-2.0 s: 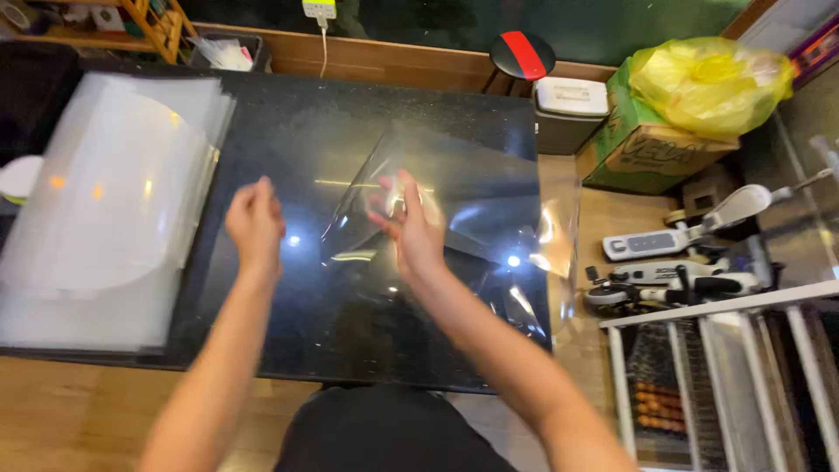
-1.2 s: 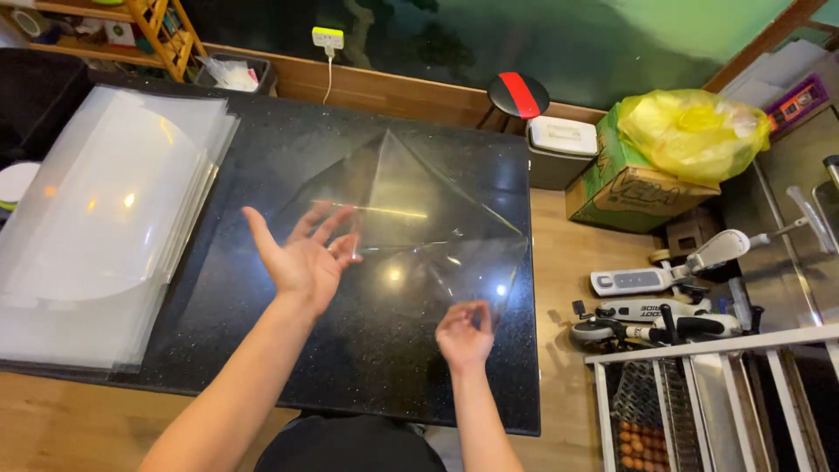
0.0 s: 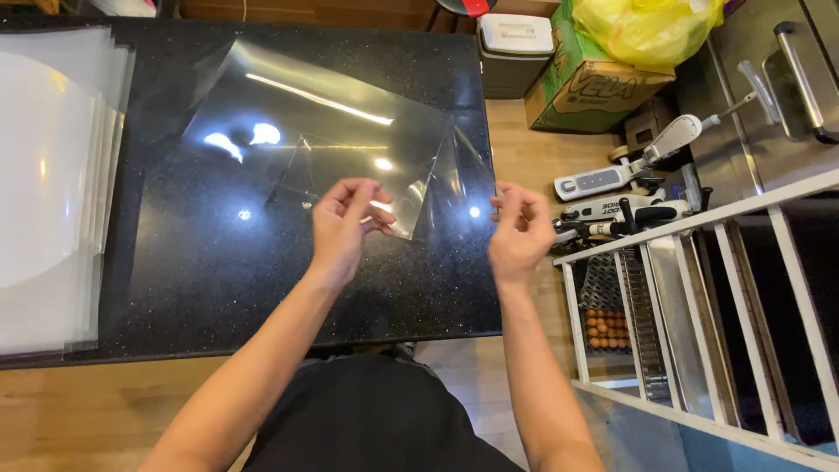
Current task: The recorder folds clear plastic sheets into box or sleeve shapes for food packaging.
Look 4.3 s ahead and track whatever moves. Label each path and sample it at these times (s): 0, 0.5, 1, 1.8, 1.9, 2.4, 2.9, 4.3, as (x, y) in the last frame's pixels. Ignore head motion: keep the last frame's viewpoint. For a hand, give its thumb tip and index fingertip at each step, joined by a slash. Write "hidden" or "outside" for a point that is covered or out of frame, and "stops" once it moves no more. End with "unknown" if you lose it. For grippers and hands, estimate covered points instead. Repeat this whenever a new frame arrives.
clear plastic folding box: (354, 144) (328, 151) (334, 147) stops
left hand: (366, 186)/(376, 187) (395, 204)/(403, 194) (402, 205)/(410, 198) (398, 202)/(406, 192) (399, 207)/(403, 206) (390, 207)/(401, 209) (391, 205)/(400, 212) (168, 125)/(152, 105)
right hand: (501, 193)/(499, 191) (413, 200)/(412, 187) (403, 209)/(405, 199) (398, 201)/(389, 181) (394, 207)/(396, 188) (398, 207)/(407, 192) (398, 207)/(413, 196) (294, 146)/(282, 138)

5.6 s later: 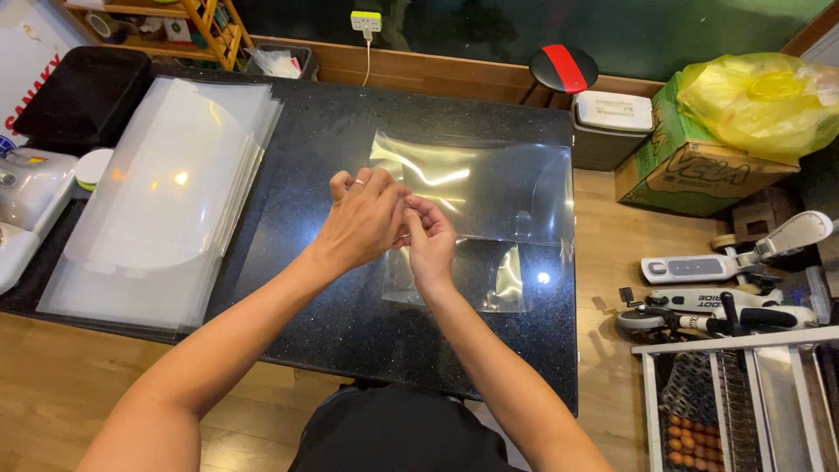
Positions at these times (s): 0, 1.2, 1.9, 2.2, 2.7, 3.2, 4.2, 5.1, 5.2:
clear plastic folding box: (472, 216) (468, 215) (475, 214) (463, 212) (464, 215) (448, 227) (442, 245) (434, 279) (437, 283)
left hand: (404, 213)/(404, 196) (397, 212)/(404, 201) (406, 232)/(415, 215) (406, 232)/(410, 218) (404, 229)/(408, 212) (368, 214)/(319, 185) (367, 324)/(342, 278) (362, 180)/(379, 196) (363, 184)/(384, 203)
right hand: (408, 209)/(404, 199) (400, 209)/(399, 196) (410, 231)/(406, 230) (417, 231)/(412, 233) (412, 232)/(410, 233) (513, 206)/(514, 214) (492, 342)/(528, 305) (520, 191)/(501, 195) (521, 196)/(488, 209)

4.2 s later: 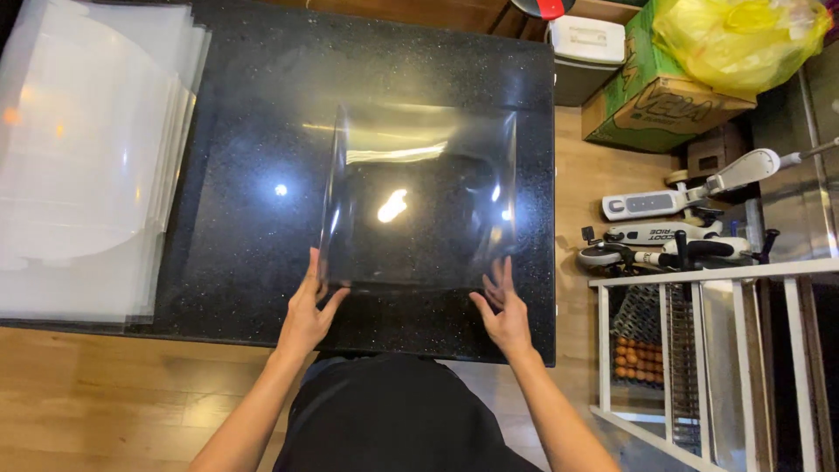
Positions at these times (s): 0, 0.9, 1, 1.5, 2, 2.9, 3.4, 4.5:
clear plastic folding box: (419, 199) (408, 232) (412, 237) (403, 248) (409, 241) (395, 198) (392, 184) (310, 261)
left hand: (345, 291)/(311, 245) (318, 124)/(339, 142) (319, 129)/(346, 150) (301, 133)/(332, 158) (421, 154)/(405, 154) (313, 163)/(300, 175) (322, 210)/(269, 190) (257, 382)/(180, 343)
right hand: (475, 296)/(511, 257) (498, 132)/(477, 137) (498, 137)/(464, 154) (493, 149)/(484, 167) (441, 155)/(456, 157) (480, 171)/(482, 191) (464, 218)/(490, 207) (375, 308)/(406, 236)

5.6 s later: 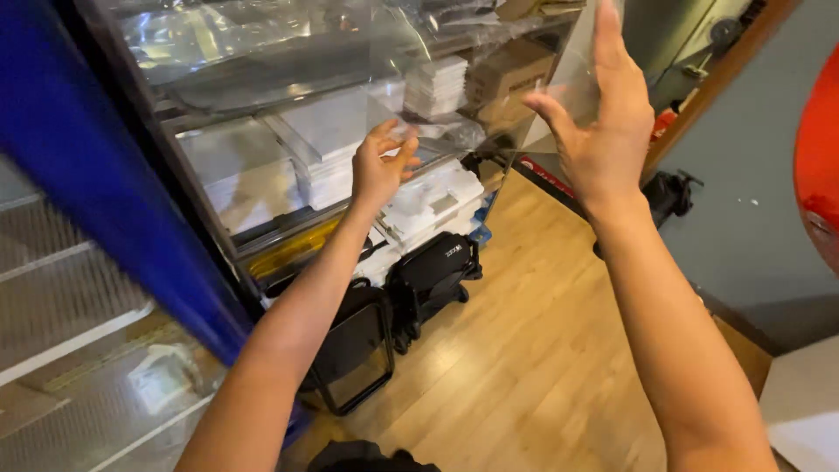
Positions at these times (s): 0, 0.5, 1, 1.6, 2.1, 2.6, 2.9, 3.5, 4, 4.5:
clear plastic folding box: (485, 79) (442, 101) (519, 109) hidden hidden hidden hidden hidden hidden hidden
left hand: (414, 140)/(402, 131) (392, 156)/(381, 147) (425, 169)/(413, 168) outside (540, 423)/(570, 434) (600, 304)/(603, 316) (641, 426)/(639, 424) outside outside outside

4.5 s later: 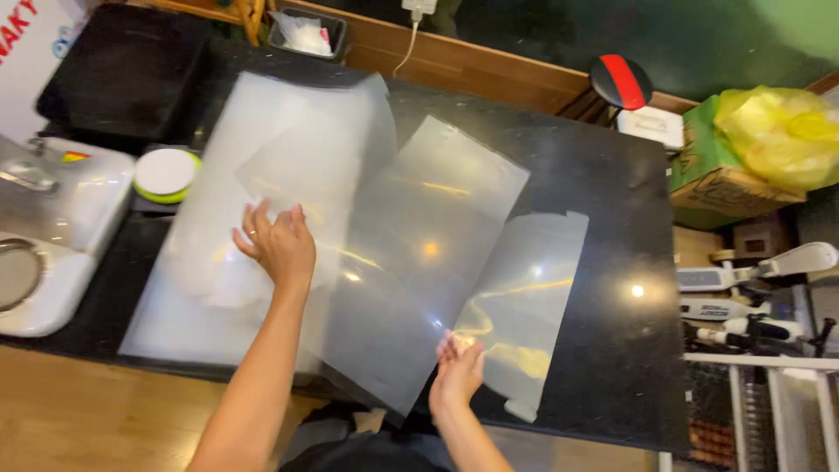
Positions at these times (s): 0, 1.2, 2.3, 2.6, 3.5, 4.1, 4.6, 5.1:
frosted plastic box sheet with tabs: (413, 262) (477, 283) (473, 292) (479, 298) (491, 291) (490, 298) stops
left hand: (296, 209)/(294, 218) (410, 196)/(402, 171) (451, 202)/(428, 167) (417, 195)/(405, 195) (470, 395)/(447, 311) (470, 396)/(451, 315) (470, 391)/(450, 312) (407, 347)/(378, 321)
right hand: (477, 346)/(456, 337) (515, 225)/(533, 219) (499, 203)/(528, 175) (539, 216)/(546, 216) (622, 301)/(604, 309) (487, 300)/(527, 264) (496, 278)/(534, 248) (547, 315)/(553, 298)

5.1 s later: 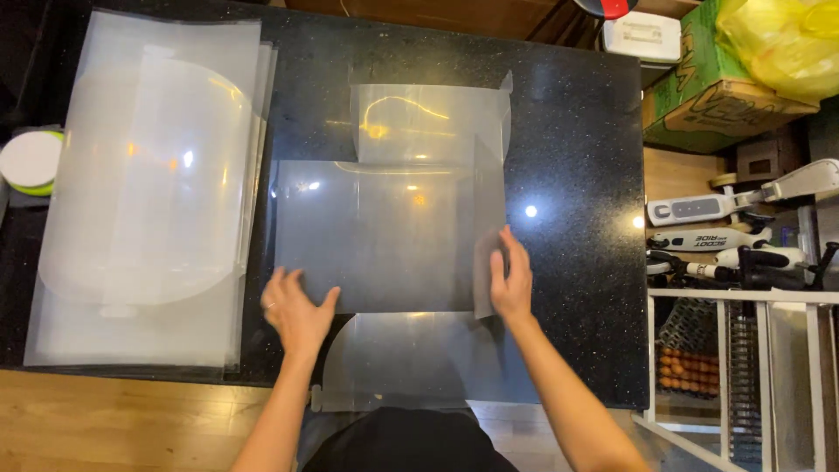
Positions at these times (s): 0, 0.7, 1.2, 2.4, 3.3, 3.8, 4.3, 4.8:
frosted plastic box sheet with tabs: (417, 239) (423, 239) (439, 232) (434, 210) (448, 236) (453, 213) (451, 210) (462, 204)
left hand: (344, 295)/(309, 270) (301, 284)/(268, 287) (407, 229)/(365, 190) (409, 313)/(376, 248) (331, 374)/(290, 355) (364, 334)/(364, 293) (396, 364)/(375, 295) (377, 344)/(357, 303)
right hand: (492, 251)/(502, 231) (459, 276)/(493, 240) (459, 274)/(492, 238) (345, 188)/(363, 149) (536, 405)/(553, 414) (521, 346)/(532, 311) (479, 363)/(497, 311) (519, 336)/(529, 316)

